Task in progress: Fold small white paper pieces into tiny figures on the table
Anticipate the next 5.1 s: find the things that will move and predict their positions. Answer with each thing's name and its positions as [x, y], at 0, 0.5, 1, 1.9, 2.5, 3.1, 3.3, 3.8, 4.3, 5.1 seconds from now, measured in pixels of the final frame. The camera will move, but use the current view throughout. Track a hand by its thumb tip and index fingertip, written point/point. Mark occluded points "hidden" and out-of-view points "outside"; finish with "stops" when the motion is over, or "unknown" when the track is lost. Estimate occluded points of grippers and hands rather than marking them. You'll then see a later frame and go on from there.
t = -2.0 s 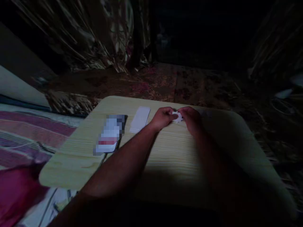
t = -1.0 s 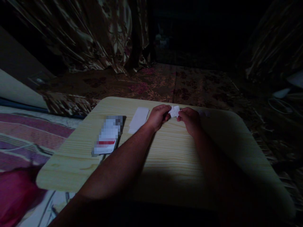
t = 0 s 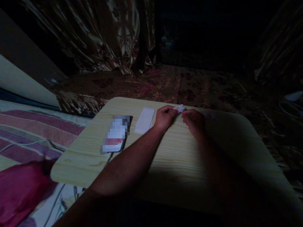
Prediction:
small folded white paper piece: [180, 108] [182, 111] [184, 112] [181, 117] [181, 115] [180, 116] [180, 116] [180, 117] [179, 118] [181, 116]
left hand: [179, 110]/[177, 111] [183, 114]/[181, 113] [181, 116]/[181, 111] [181, 116]/[181, 114] [180, 115]/[180, 112] [180, 115]/[181, 112] [179, 115]/[180, 113] [179, 116]/[179, 113] [179, 115]/[179, 113] [181, 115]/[178, 111]
right hand: [184, 115]/[182, 114] [183, 112]/[183, 111] [184, 113]/[185, 112] [182, 115]/[183, 115] [184, 115]/[185, 112] [183, 115]/[185, 114] [183, 116]/[184, 114] [183, 116]/[183, 114] [184, 116]/[182, 114] [184, 116]/[184, 108]

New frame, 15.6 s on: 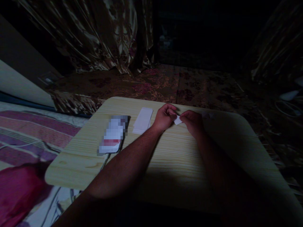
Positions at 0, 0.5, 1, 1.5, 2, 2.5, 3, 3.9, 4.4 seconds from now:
left hand: [178, 116]/[176, 110] [178, 115]/[176, 111] [180, 115]/[177, 110] [180, 114]/[177, 114] [181, 115]/[178, 115] [181, 116]/[178, 116] [182, 117]/[179, 118] [182, 119]/[177, 120] [182, 120]/[178, 121]

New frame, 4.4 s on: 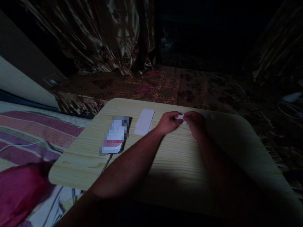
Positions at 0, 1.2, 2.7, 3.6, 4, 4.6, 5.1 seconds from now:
left hand: [184, 121]/[179, 122] [182, 116]/[179, 116] [181, 117]/[182, 116] [181, 117]/[179, 115] [182, 117]/[179, 112] stops

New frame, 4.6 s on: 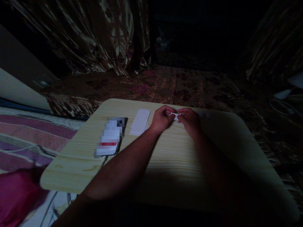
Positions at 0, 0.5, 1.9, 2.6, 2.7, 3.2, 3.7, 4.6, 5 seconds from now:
right hand: [177, 115]/[178, 112] [178, 116]/[178, 112] [178, 117]/[178, 111] [178, 116]/[178, 113] [178, 116]/[178, 115] [178, 116]/[178, 117] [178, 117]/[178, 118] [179, 115]/[179, 115] [179, 115]/[179, 115]

